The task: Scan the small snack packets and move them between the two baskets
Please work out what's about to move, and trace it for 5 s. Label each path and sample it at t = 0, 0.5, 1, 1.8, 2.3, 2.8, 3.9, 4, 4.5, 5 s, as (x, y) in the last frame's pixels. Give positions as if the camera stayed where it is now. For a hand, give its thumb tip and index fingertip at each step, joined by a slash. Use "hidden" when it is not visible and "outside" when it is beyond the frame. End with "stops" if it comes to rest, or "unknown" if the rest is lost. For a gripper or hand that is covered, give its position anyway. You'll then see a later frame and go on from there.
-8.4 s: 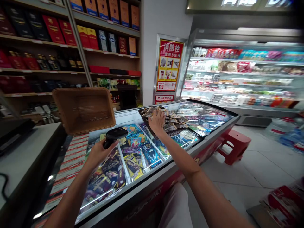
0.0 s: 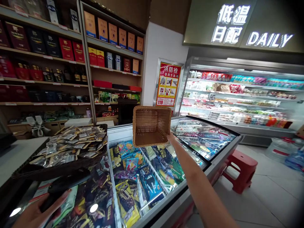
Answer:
black handheld barcode scanner: hidden (73, 182) (66, 182) (70, 182) (76, 181) (64, 180) (91, 181) stops
small clear and gold snack packet: hidden hidden hidden (107, 144) (122, 157) (120, 161) (124, 155) (124, 155) (127, 153) (152, 142)

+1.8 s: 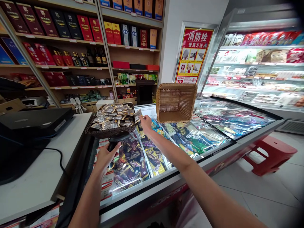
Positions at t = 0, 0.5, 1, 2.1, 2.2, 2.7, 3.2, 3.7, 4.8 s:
black handheld barcode scanner: (118, 139) (122, 139) (115, 137) (132, 140) (132, 139) (132, 140) (132, 140) (132, 140) (129, 138)
small clear and gold snack packet: (138, 116) (152, 126) (150, 129) (153, 124) (153, 125) (155, 123) (175, 117) (167, 118) (168, 115)
left hand: (124, 143)/(117, 148) (127, 145)/(121, 149) (121, 140)/(117, 147) (136, 147)/(130, 155) (136, 148)/(130, 155) (136, 147)/(130, 154) (137, 147)/(130, 154) (138, 147)/(131, 154) (133, 144)/(128, 152)
right hand: (139, 114)/(142, 119) (154, 118)/(156, 123) (148, 123)/(152, 125) (155, 120)/(155, 122) (155, 120)/(155, 122) (156, 119)/(157, 121) (173, 117)/(177, 116) (167, 119)/(168, 120) unknown

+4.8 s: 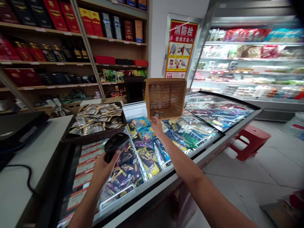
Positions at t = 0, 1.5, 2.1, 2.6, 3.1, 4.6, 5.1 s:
black handheld barcode scanner: (115, 143) (121, 131) (118, 137) (128, 140) (130, 141) (80, 134) (86, 134)
small clear and gold snack packet: hidden (141, 120) (142, 122) (141, 128) (145, 127) hidden (165, 116)
left hand: (120, 150)/(116, 159) (128, 140)/(120, 145) (124, 144)/(119, 151) (132, 149)/(124, 156) (132, 149)/(125, 154) (90, 141)/(83, 149) unknown

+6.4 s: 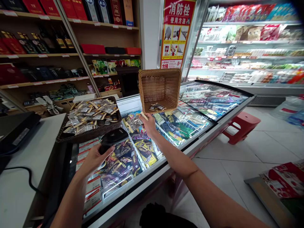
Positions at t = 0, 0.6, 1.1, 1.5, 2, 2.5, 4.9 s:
black handheld barcode scanner: (113, 138) (86, 132) (60, 137) (69, 136) (93, 136) (115, 136) (79, 134)
small clear and gold snack packet: (135, 123) (150, 112) hidden hidden hidden hidden hidden
small clear and gold snack packet: hidden hidden hidden (108, 109) (130, 118) (136, 122) hidden
left hand: (119, 149)/(109, 156) (97, 137)/(90, 143) (75, 137)/(73, 145) (78, 138)/(78, 145) unknown
right hand: (137, 114)/(141, 117) (152, 109)/(154, 111) (131, 105)/(134, 106) (109, 112)/(111, 115) (138, 110)/(140, 115) (141, 115)/(144, 119) (123, 106)/(125, 109)

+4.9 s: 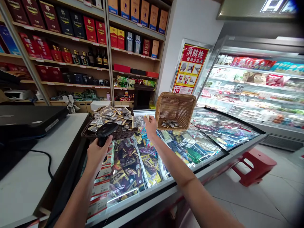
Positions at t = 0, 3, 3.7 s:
black handheld barcode scanner: (106, 131) hidden (130, 142)
small clear and gold snack packet: hidden (142, 126) (148, 134)
right hand: (144, 116)/(145, 119) (148, 117)/(150, 122) (154, 127)/(155, 131)

